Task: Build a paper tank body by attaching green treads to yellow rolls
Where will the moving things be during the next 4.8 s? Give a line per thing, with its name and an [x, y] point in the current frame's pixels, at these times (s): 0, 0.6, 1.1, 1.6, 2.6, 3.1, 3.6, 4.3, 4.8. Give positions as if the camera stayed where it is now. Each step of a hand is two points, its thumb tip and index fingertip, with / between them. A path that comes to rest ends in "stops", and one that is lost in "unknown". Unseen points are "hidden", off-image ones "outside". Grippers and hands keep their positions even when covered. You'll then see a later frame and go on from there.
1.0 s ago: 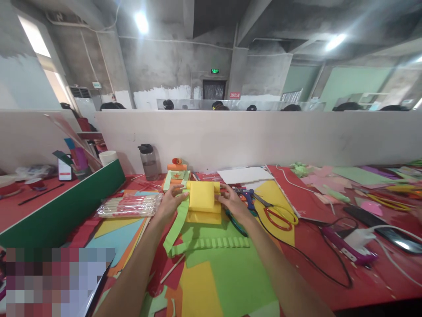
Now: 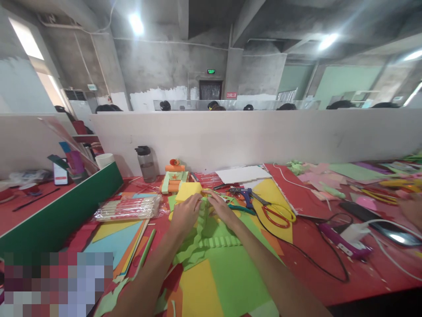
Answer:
yellow paper tank body: [189, 197] [194, 199] [196, 195] [200, 189] [204, 214] [202, 242] [202, 241] [203, 237] [206, 238]
long green pleated paper tread: [189, 245] [189, 242] [190, 244] [196, 243] [232, 213] [223, 224] [222, 224] [215, 214] [221, 214]
left hand: [202, 202]/[203, 200] [190, 194]/[192, 191] [210, 211]/[212, 205] [215, 219]/[216, 205] unknown
right hand: [208, 198]/[202, 192] [209, 196]/[208, 195] [210, 195]/[210, 193] [215, 189]/[218, 187] [218, 194]/[211, 191] [211, 213]/[207, 209] [209, 214]/[206, 209] [207, 209]/[203, 205] [210, 204]/[206, 202]

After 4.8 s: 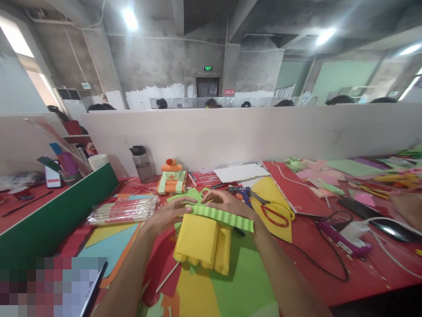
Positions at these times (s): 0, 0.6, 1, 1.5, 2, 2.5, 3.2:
yellow paper tank body: [203, 241] [202, 224] [203, 221] [204, 222] [205, 218] [206, 216] [205, 233]
long green pleated paper tread: [219, 216] [207, 213] [205, 212] [204, 213] [205, 207] [208, 206] [213, 209]
left hand: [192, 208]/[197, 201] [187, 207]/[190, 191] [191, 210]/[193, 195] [187, 213]/[192, 192] [184, 201]/[189, 188] [188, 200]/[191, 191] [192, 207]/[193, 204]
right hand: [207, 205]/[204, 203] [215, 206]/[210, 192] [210, 204]/[209, 190] [208, 205]/[208, 189] [211, 197]/[211, 187] [212, 195]/[212, 187] [209, 203]/[207, 203]

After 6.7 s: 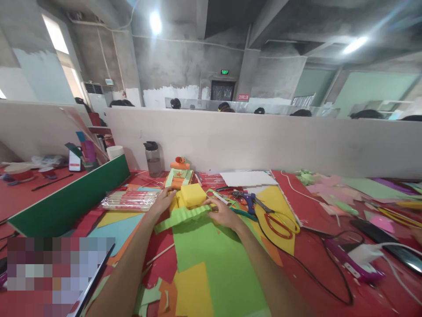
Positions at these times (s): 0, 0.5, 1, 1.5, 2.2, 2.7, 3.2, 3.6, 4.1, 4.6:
long green pleated paper tread: [186, 217] [186, 221] [189, 219] [191, 218] [190, 213] [178, 213] [176, 208] [185, 211] [187, 209] [188, 209]
right hand: [209, 213]/[202, 203] [210, 211]/[204, 204] [215, 210]/[206, 204] [211, 209]/[207, 203] [207, 207]/[201, 199] [186, 209]/[180, 207] [183, 210]/[182, 209] [195, 212]/[192, 209] stops

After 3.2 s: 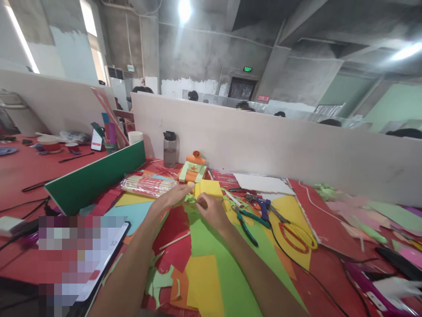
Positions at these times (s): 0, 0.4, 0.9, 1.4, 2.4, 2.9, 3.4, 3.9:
long green pleated paper tread: [191, 201] [200, 205] [201, 204] [203, 204] [209, 205] [209, 204] [209, 197] [208, 200]
left hand: [194, 189]/[193, 195] [198, 209]/[197, 199] [197, 205]/[198, 200] [196, 205]/[196, 201] [198, 205]/[199, 201] stops
right hand: [199, 204]/[197, 203] [209, 208]/[207, 205] [208, 208]/[206, 206] [210, 207]/[208, 205] [234, 207]/[232, 200] [224, 215]/[221, 204] [224, 202]/[222, 196] [224, 203]/[222, 197]

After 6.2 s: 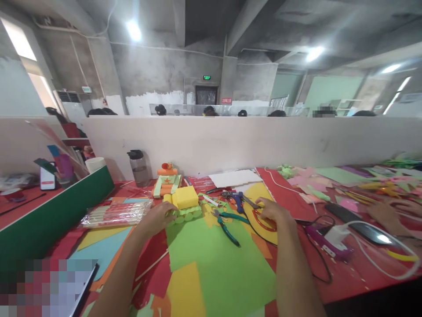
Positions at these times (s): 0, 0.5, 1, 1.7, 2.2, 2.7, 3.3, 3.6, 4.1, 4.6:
red and yellow scissors: [262, 213] [267, 211] [223, 211] [204, 234] [193, 232] stops
right hand: [263, 215]/[256, 205] [271, 217]/[268, 210] [221, 212]/[214, 205] [201, 218]/[199, 241] [187, 224]/[185, 235] [185, 226]/[185, 238] [183, 228]/[185, 239] [181, 229]/[188, 240] [185, 225]/[188, 235] [185, 224]/[184, 231]

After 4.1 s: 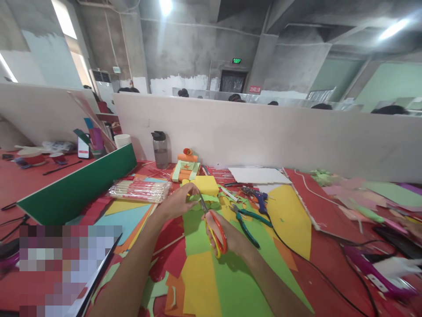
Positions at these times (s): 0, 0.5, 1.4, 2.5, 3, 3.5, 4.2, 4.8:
long green pleated paper tread: [208, 199] [208, 199] [210, 201] [209, 201] [206, 202] [198, 199] [200, 201] [200, 202]
red and yellow scissors: [212, 223] [212, 223] [210, 222] hidden [221, 239] stops
short green pleated paper offcut: hidden hidden hidden [171, 205] [164, 202] [154, 200] stops
left hand: [197, 201]/[197, 196] [199, 201]/[198, 195] [199, 201]/[197, 196] [169, 187]/[168, 181] unknown

